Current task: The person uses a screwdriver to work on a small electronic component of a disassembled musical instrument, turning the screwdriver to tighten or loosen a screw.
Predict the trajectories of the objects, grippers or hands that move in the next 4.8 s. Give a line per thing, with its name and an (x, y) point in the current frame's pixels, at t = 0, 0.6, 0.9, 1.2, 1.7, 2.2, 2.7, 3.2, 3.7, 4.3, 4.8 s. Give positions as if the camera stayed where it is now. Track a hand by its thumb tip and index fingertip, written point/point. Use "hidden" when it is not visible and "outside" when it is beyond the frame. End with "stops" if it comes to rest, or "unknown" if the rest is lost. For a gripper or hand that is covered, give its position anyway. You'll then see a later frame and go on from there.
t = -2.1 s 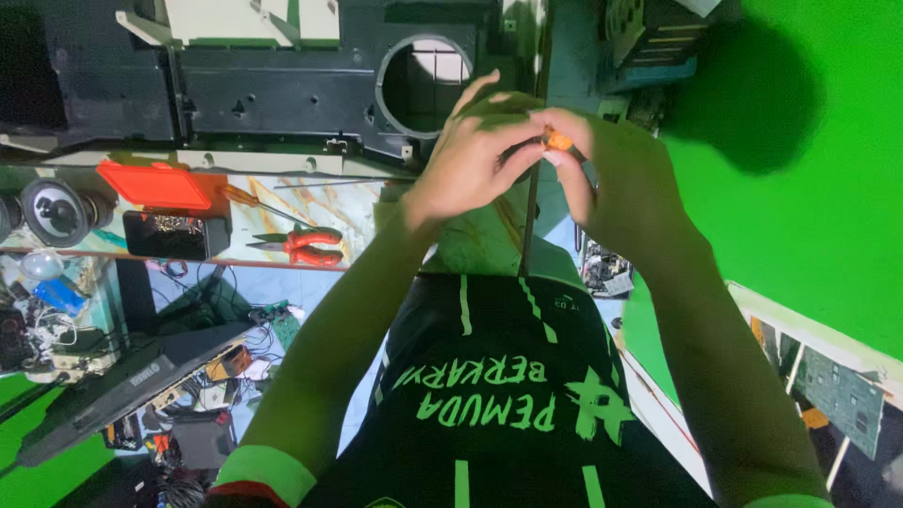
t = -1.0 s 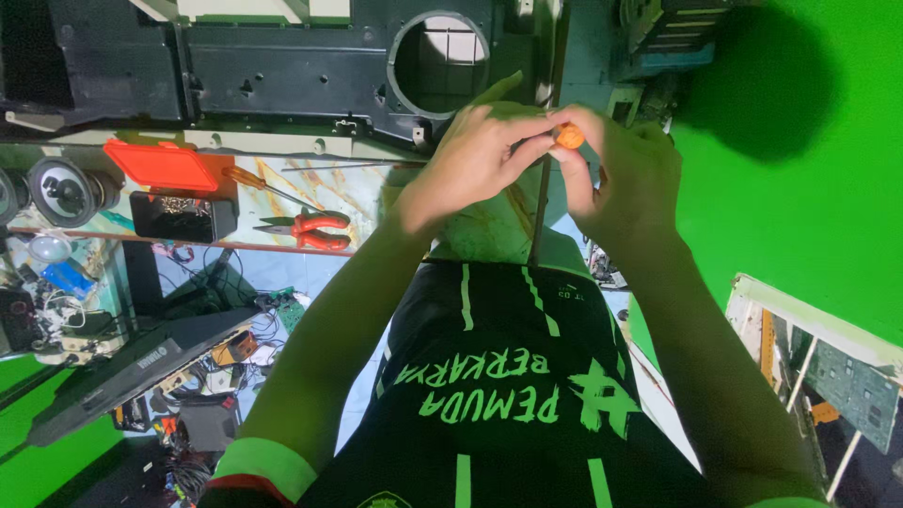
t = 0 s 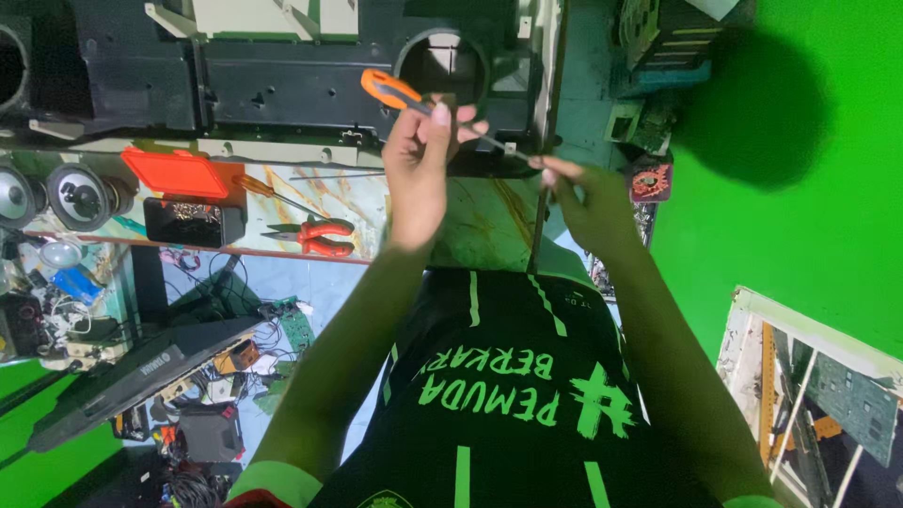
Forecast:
long screwdriver with orange and black handle: (427, 109) (385, 146) (437, 135) (435, 163) (355, 233) (182, 322) (112, 341) (104, 280) (106, 200) (128, 181) (170, 174)
left hand: (443, 115)/(453, 104) (445, 185)/(453, 189) (438, 198)/(439, 218) (447, 222)/(441, 248) (393, 292)/(400, 278) (239, 355)/(251, 365) (165, 366)/(174, 381) (139, 297)/(141, 333) (131, 236)/(140, 251) (123, 217)/(122, 198) (157, 212)/(174, 202)
right hand: (546, 174)/(531, 155) (538, 217)/(539, 215) (526, 226)/(526, 231) (520, 242)/(520, 249) (455, 288)/(456, 295) (287, 335)/(291, 326) (187, 342)/(197, 329) (159, 252)/(171, 249) (154, 230)/(168, 229) (223, 220)/(221, 210) (226, 221)/(228, 215)

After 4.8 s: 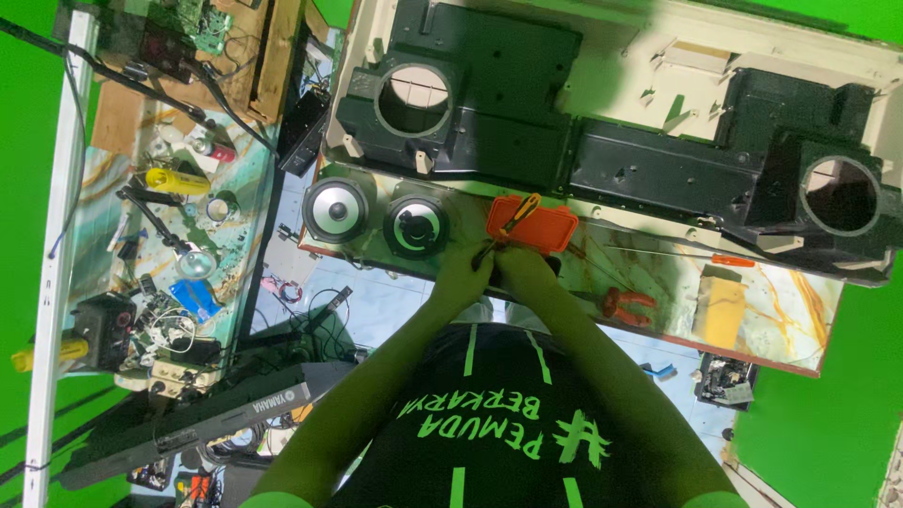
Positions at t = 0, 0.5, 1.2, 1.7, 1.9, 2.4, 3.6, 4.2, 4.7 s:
long screwdriver with orange and black handle: (512, 222) (508, 220) (532, 244) (571, 254) (600, 259) (740, 316) outside outside outside
left hand: (491, 255)/(495, 247) (493, 253)/(495, 247) (496, 252)/(500, 270) (534, 267)/(533, 284) (557, 276)/(566, 276) (672, 329)/(671, 327) (739, 271)/(724, 258) (738, 250)/(728, 241) (752, 239)/(750, 233)
right hand: (498, 270)/(498, 264) (500, 274)/(494, 259) (514, 268)/(520, 248) (547, 285)/(552, 261) (561, 297)/(566, 274) (681, 338)/(680, 336) (783, 303)/(776, 292) (789, 272)/(791, 252) (803, 259)/(795, 249)

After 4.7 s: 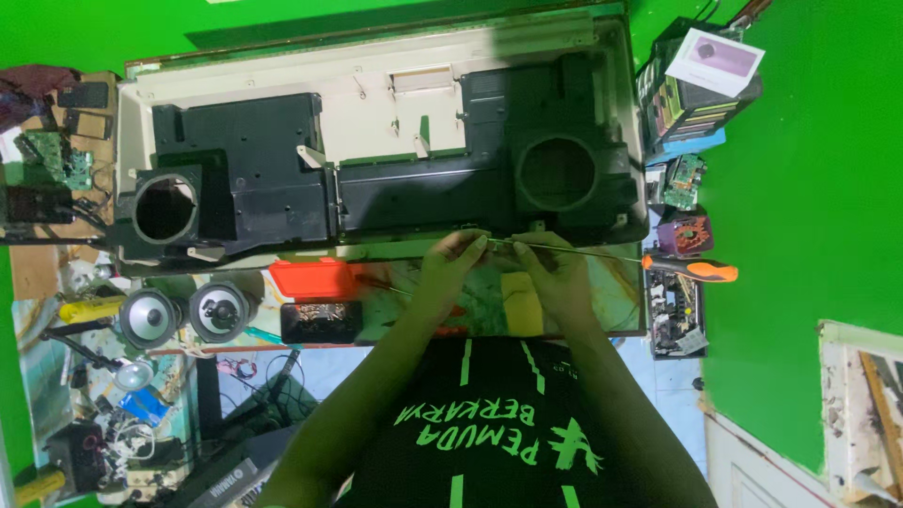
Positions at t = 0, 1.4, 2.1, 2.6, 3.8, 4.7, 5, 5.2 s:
long screwdriver with orange and black handle: (652, 262) (811, 237) outside outside outside outside (820, 3) (813, 13)
small metal screw: hidden hidden (698, 221) (736, 204) (700, 166) (677, 130) (662, 149) (659, 154)
left hand: (481, 241)/(487, 234) (607, 278)/(608, 269) (692, 234)/(686, 222) (733, 216)/(718, 201) (696, 177)/(686, 166) (677, 140)/(663, 135) (659, 158)/(649, 154) (658, 163)/(647, 158)
right hand: (519, 249)/(515, 241) (651, 266)/(648, 264) (743, 217)/(734, 213) (777, 196)/(766, 192) (733, 151)/(724, 150) (703, 109)/(692, 110) (681, 129)/(673, 128) (679, 137)/(671, 135)

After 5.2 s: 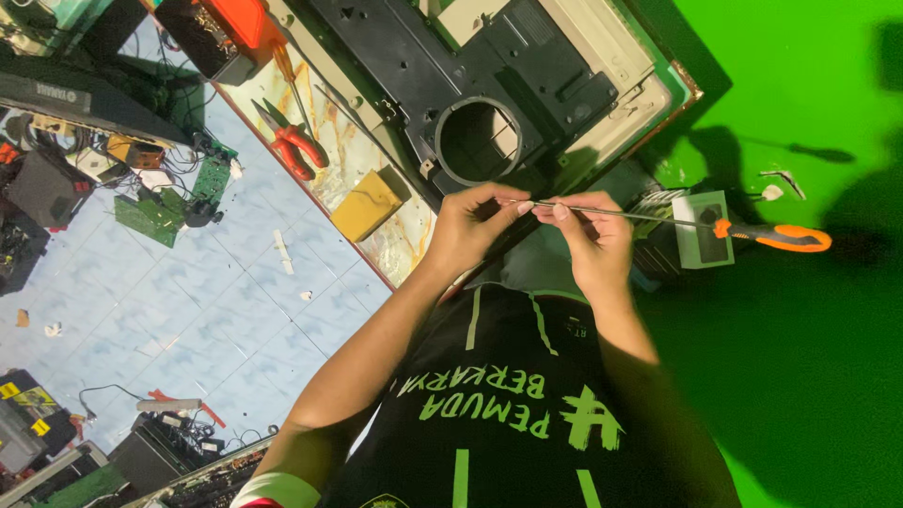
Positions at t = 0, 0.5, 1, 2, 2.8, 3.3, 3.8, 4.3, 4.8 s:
long screwdriver with orange and black handle: (721, 229) (699, 215) (689, 193) (727, 101) (680, 50) (674, 73) (697, 103) (705, 61) (680, 72)
small metal screw: (535, 203) (517, 201) (508, 194) (531, 172) (514, 177) (510, 195) (521, 208) (539, 193) hidden
left hand: (525, 208)/(526, 197) (506, 207)/(508, 195) (498, 205)/(498, 189) (521, 184)/(522, 171) (516, 185)/(504, 176) (518, 204)/(503, 190) (474, 224)/(469, 224) (535, 207)/(527, 200) (559, 222)/(546, 209)
right hand: (560, 209)/(560, 203) (542, 204)/(540, 199) (532, 196)/(533, 191) (563, 160)/(559, 156) (545, 153)/(540, 152) (550, 166)/(539, 168) (564, 177)/(555, 177) (582, 158)/(573, 158) (587, 164)/(578, 163)

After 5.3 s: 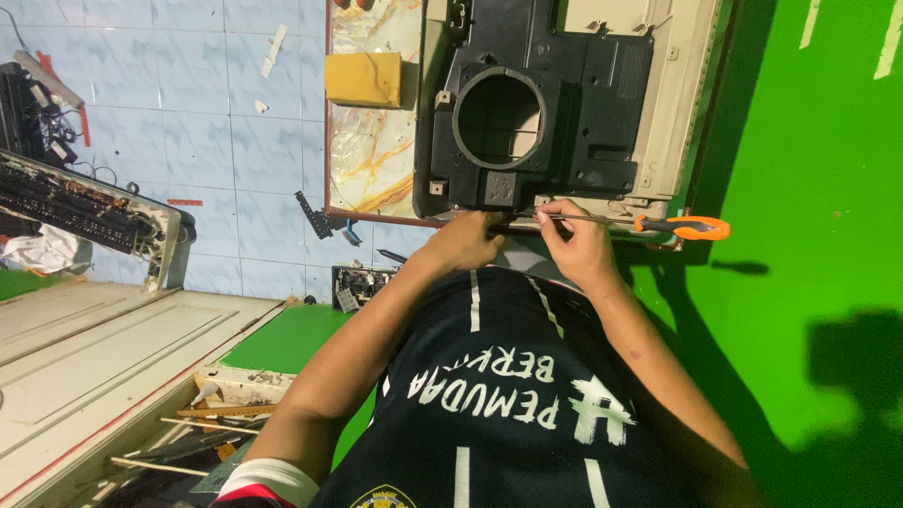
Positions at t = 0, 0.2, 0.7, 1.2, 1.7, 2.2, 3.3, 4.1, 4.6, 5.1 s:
long screwdriver with orange and black handle: (642, 223) (631, 223) (617, 232) (605, 236) (596, 236) (570, 235) (538, 238) (522, 242) (515, 248) (522, 244)
left hand: (500, 241)/(499, 217) (502, 237)/(504, 217) (502, 233)/(503, 220) (503, 233)/(507, 221) (499, 233)/(500, 219) (491, 235)/(495, 222) (528, 252)/(537, 227) (518, 254)/(525, 219) (513, 247)/(529, 227) (514, 248)/(528, 226)
right hand: (540, 215)/(540, 211) (537, 215)/(538, 210) (533, 218)/(533, 208) (530, 220)/(530, 211) (527, 221)/(527, 212) (518, 218)/(521, 216) (525, 239)/(528, 215) (517, 255)/(514, 231) (524, 256)/(504, 234) (526, 257)/(511, 230)

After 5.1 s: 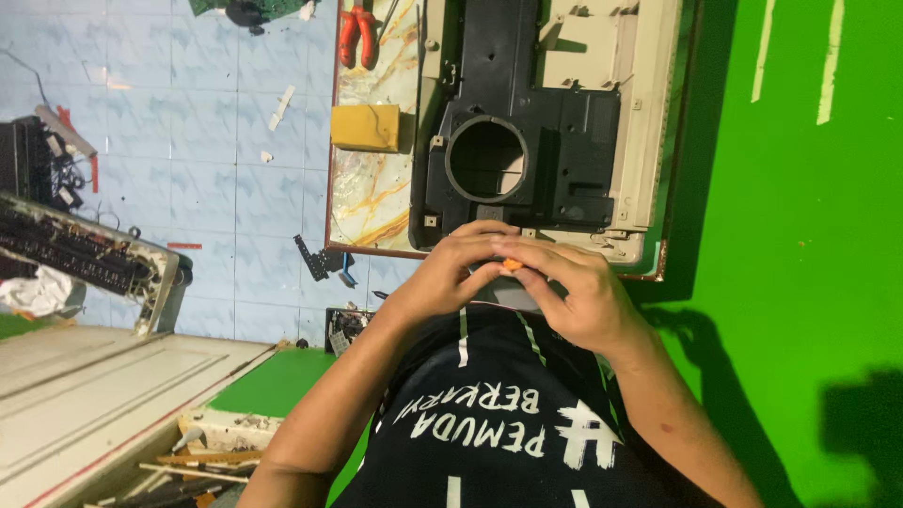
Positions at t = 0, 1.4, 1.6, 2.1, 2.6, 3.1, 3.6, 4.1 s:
left hand: (503, 270)/(516, 250) (489, 269)/(497, 248) (491, 271)/(502, 252) (496, 266)/(507, 245) (507, 267)/(516, 250) (501, 272)/(512, 254) (507, 272)/(518, 251) (508, 273)/(521, 255)
right hand: (514, 273)/(500, 248) (494, 269)/(484, 241) (499, 276)/(487, 246) (497, 270)/(503, 244) (511, 263)/(499, 244) stops

